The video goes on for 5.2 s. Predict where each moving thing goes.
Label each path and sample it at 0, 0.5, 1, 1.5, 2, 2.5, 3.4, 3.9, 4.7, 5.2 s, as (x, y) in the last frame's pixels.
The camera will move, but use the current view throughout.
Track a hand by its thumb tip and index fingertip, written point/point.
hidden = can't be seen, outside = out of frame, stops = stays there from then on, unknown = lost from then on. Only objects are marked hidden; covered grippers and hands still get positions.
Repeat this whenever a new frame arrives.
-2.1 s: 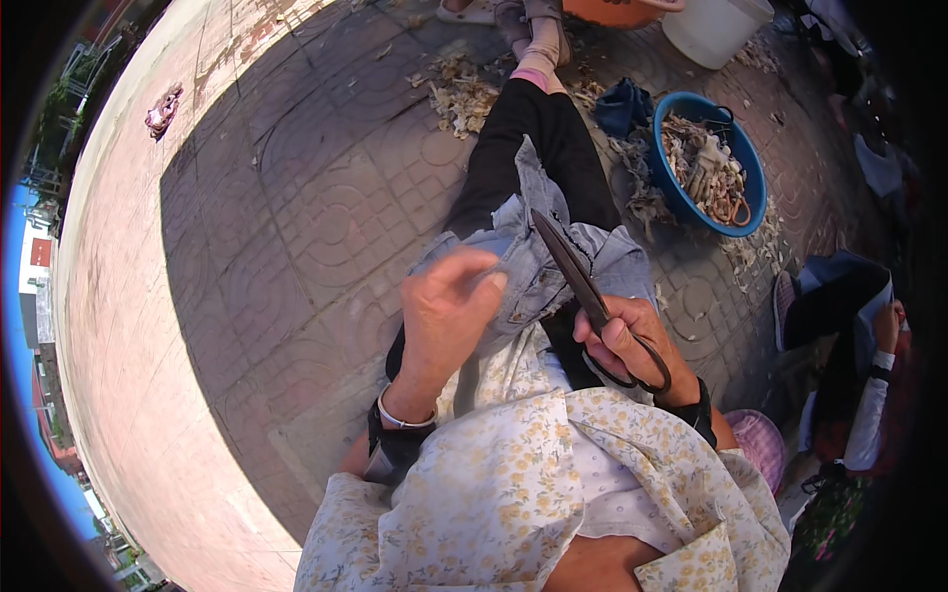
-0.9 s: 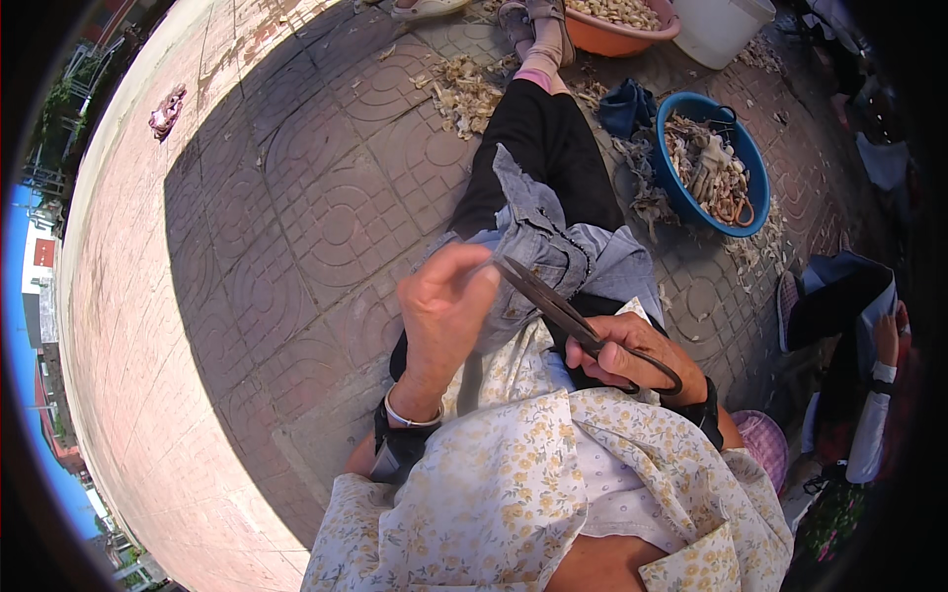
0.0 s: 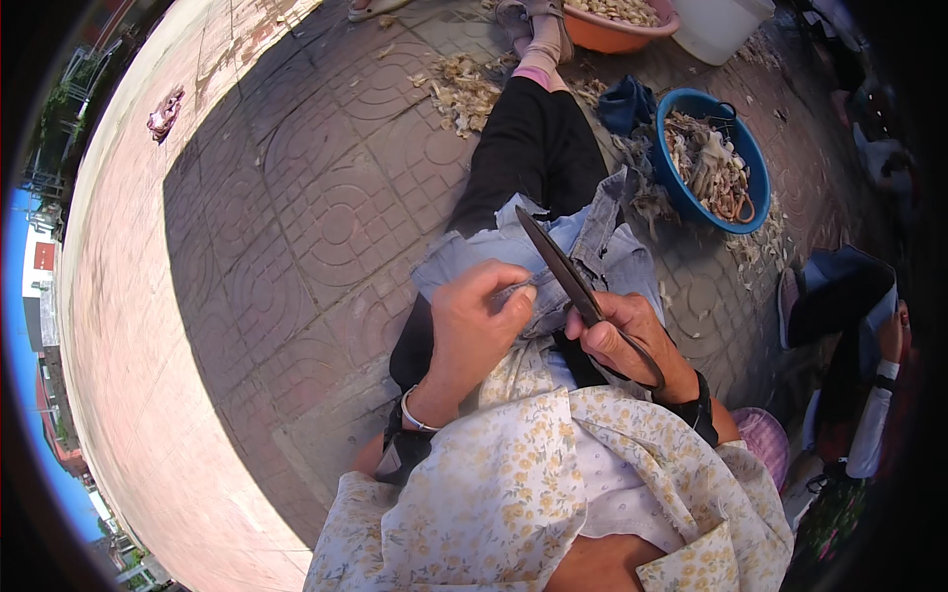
large dark scissors: (581, 295) (573, 324) (570, 325) (568, 323) (567, 296) (576, 317) (573, 325) stops
left hand: (521, 288)/(524, 282) (488, 270)/(489, 259) (490, 270)/(489, 261) (492, 275)/(488, 265) (541, 303)/(545, 301) (489, 274)/(490, 263) (484, 277)/(480, 265) (492, 275)/(493, 266) stops
right hand: (585, 340)/(580, 345) (602, 359)/(580, 369) (599, 352)/(580, 371) (583, 355)/(579, 367) (569, 341)/(573, 332) (603, 354)/(580, 359) (599, 353)/(582, 372) (586, 358)/(582, 368) (607, 354)/(579, 364) (605, 359)/(581, 369)

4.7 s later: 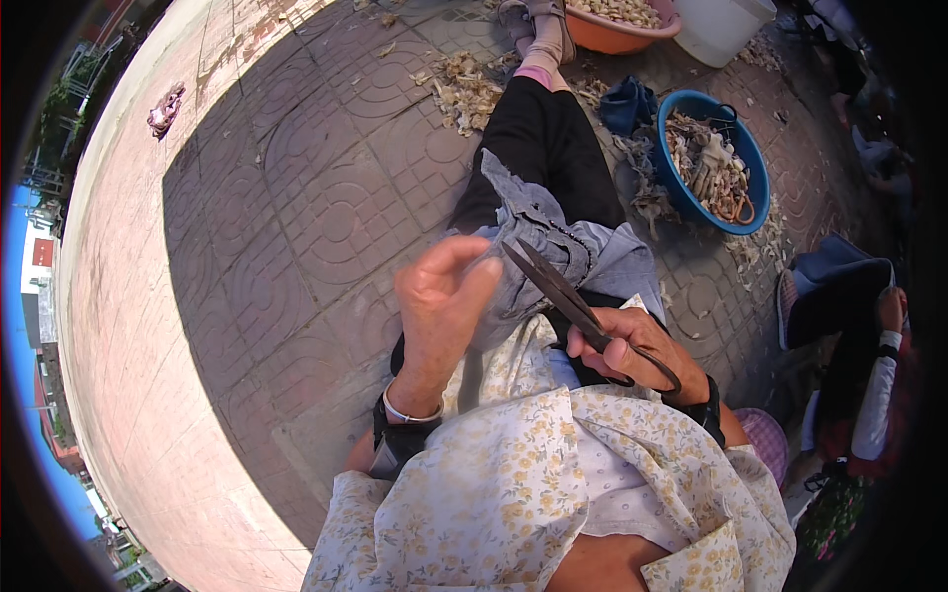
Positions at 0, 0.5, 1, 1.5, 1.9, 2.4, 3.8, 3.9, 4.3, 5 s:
large dark scissors: (581, 314) (578, 320) (578, 318) (576, 305) (581, 315) (578, 319) (573, 308) (576, 314) (574, 318) (565, 296)
left hand: (492, 267)/(495, 253) (494, 267)/(497, 256) (500, 270)/(499, 260) (502, 274)/(505, 262) (492, 269)/(496, 251) (492, 267)/(497, 251) (487, 265)/(492, 248) (487, 265)/(492, 249) (487, 268)/(492, 253) (541, 310)/(547, 300)
right hand: (613, 349)/(584, 360) (611, 354)/(586, 365) (600, 348)/(583, 367) (597, 340)/(584, 350) (617, 348)/(587, 362) (615, 348)/(586, 367) (612, 345)/(581, 358) (612, 349)/(582, 359) (608, 349)/(585, 366) (581, 329)/(571, 344)

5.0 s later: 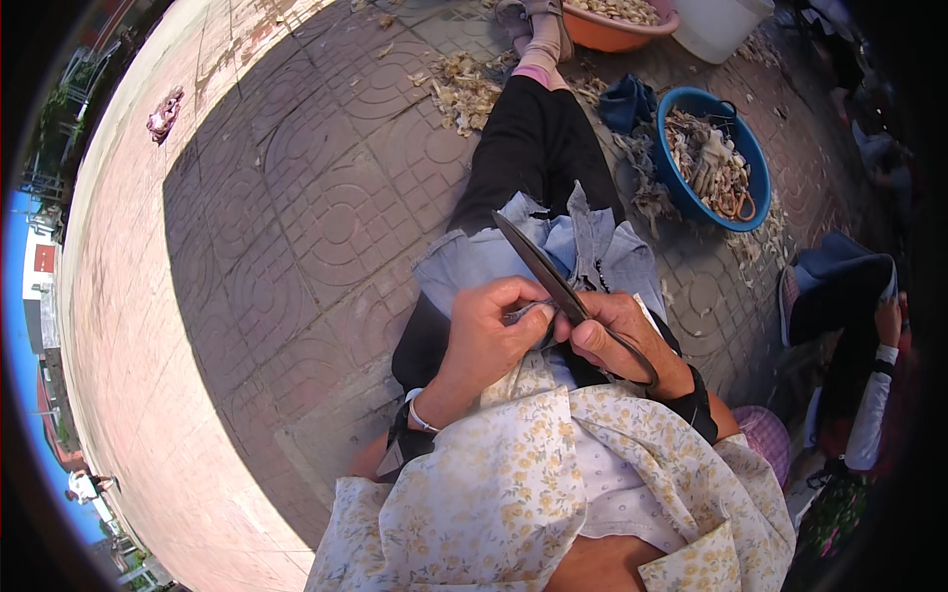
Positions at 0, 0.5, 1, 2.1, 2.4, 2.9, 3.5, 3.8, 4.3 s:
large dark scissors: (564, 296) (574, 306) (568, 319) (573, 314) (562, 319) (558, 307) (566, 278) (563, 291) hidden
light blue denim garment: (539, 260) (545, 250) (546, 253) (545, 259) (544, 254) (535, 257) (511, 278) (503, 279) (501, 272)
left hand: (541, 310)/(547, 299) (486, 267)/(486, 247) (486, 269)/(489, 248) (479, 271)/(478, 245) (483, 269)/(484, 244) (511, 283)/(516, 270) (519, 257)/(528, 244) (495, 244)/(500, 232) (469, 248)/(476, 220)
right hand: (581, 330)/(571, 343) (599, 344)/(572, 348) (584, 360)/(567, 355) (598, 351)/(570, 355) (585, 355)/(568, 360) (582, 341)/(566, 350) (593, 304)/(577, 317) (590, 297)/(586, 318) (588, 273)/(580, 275)

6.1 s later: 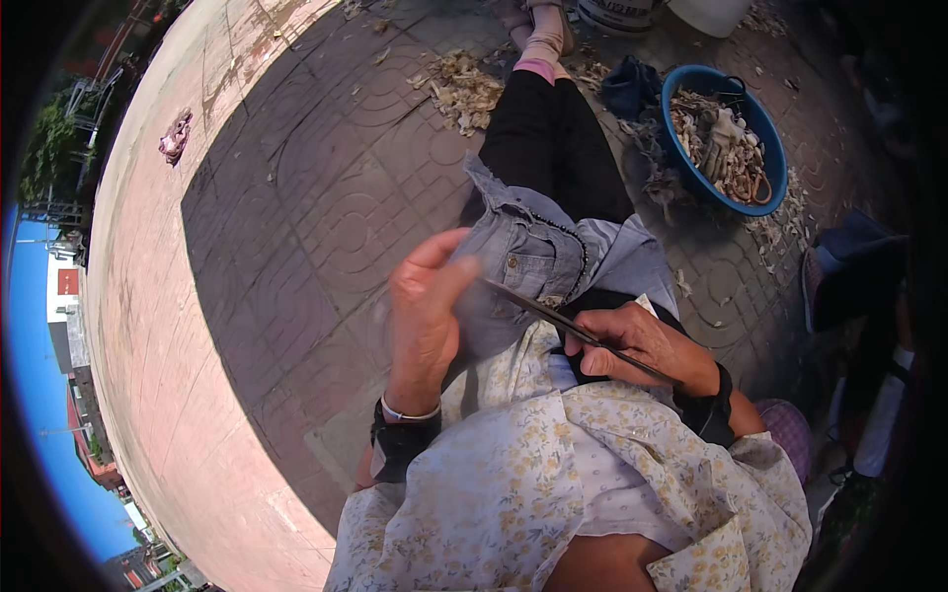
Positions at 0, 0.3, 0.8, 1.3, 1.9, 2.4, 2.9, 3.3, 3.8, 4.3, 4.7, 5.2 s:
large dark scissors: (563, 323) (601, 276) (605, 265) (580, 293) (578, 293) (587, 300) (583, 301) (578, 300) (572, 297) (571, 277) (581, 294) (573, 311)
light blue denim garment: (539, 260) (541, 244) (544, 241) (550, 242) (552, 243) (555, 243) (554, 243) (554, 243) (552, 242) (537, 252) (547, 250) (551, 249)
left hand: (471, 263)/(473, 228) (487, 240)/(487, 210) (498, 237)/(499, 215) (497, 240)/(501, 222) (497, 241)/(502, 226) (495, 244)/(500, 231) (495, 242)/(501, 229) (492, 244)/(495, 230) (497, 249)/(500, 238) (538, 281)/(537, 268) (501, 258)/(507, 246) (504, 261)/(507, 245)
right hand: (584, 361)/(589, 349) (618, 319)/(606, 318) (619, 303)/(603, 316) (604, 335)/(589, 340) (608, 325)/(589, 350) (611, 316)/(593, 354) (609, 318)/(591, 356) (602, 321)/(585, 354) (588, 332)/(586, 345) (580, 316)/(581, 324) (606, 332)/(588, 344) (589, 345)/(587, 356)

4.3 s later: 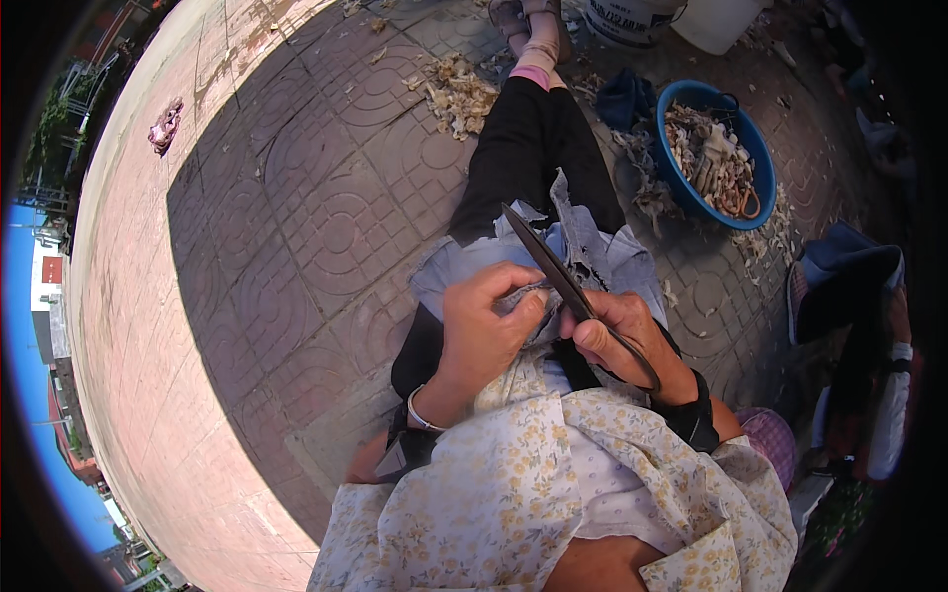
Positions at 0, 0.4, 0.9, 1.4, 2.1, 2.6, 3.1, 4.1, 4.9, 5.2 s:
large dark scissors: (570, 293) (579, 310) (571, 326) (577, 323) (570, 321) (572, 325) (581, 309) (562, 321) (575, 278) (578, 236)
light blue denim garment: (536, 266) (545, 265) (549, 264) (547, 263) (547, 264) (548, 264) (537, 272) (547, 256) (605, 260) (544, 272)
left hand: (535, 295)/(534, 282) (500, 272)/(505, 260) (502, 275)/(506, 258) (494, 272)/(497, 258) (494, 275)/(493, 260) (494, 271)/(493, 261) (491, 275)/(496, 260) (492, 276)/(491, 262) (521, 275)/(519, 266) (502, 297)/(495, 283)
right hand: (580, 332)/(576, 339) (605, 348)/(584, 359) (589, 360)/(582, 370) (601, 353)/(583, 373) (584, 354)/(590, 368) (578, 362)/(591, 365) (607, 347)/(583, 355) (576, 355)/(583, 374) (567, 316)/(564, 310) (567, 282)/(577, 263)

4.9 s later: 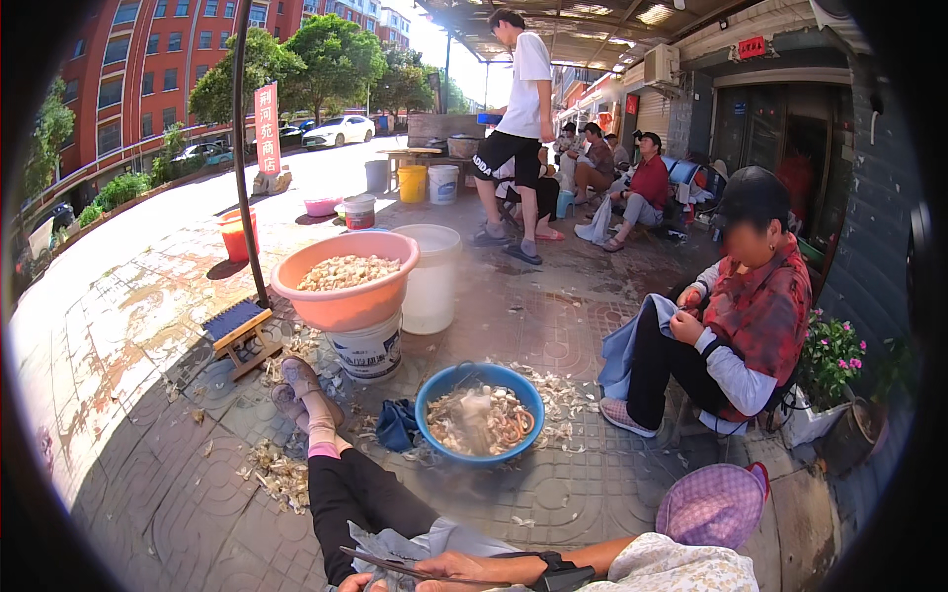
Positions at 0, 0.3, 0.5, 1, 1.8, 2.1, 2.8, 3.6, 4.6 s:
large dark scissors: (407, 570) (396, 548) (387, 547) (365, 540) (365, 550) (364, 554) (366, 518) (398, 537) (408, 542)
light blue denim garment: (422, 551) (391, 576) (383, 583) (387, 588) (399, 590) outside (374, 578) (346, 580) (425, 568)
left hand: (380, 584)/(376, 580) outside outside outside outside outside outside outside (409, 591)/(415, 590)
right hand: (415, 590)/(420, 588) (406, 574)/(411, 560) (402, 574)/(400, 555) (380, 562)/(376, 548) (387, 571)/(371, 555) (403, 572)/(385, 567) (390, 538)/(370, 518) (422, 556)/(393, 526) (450, 556)/(410, 541)

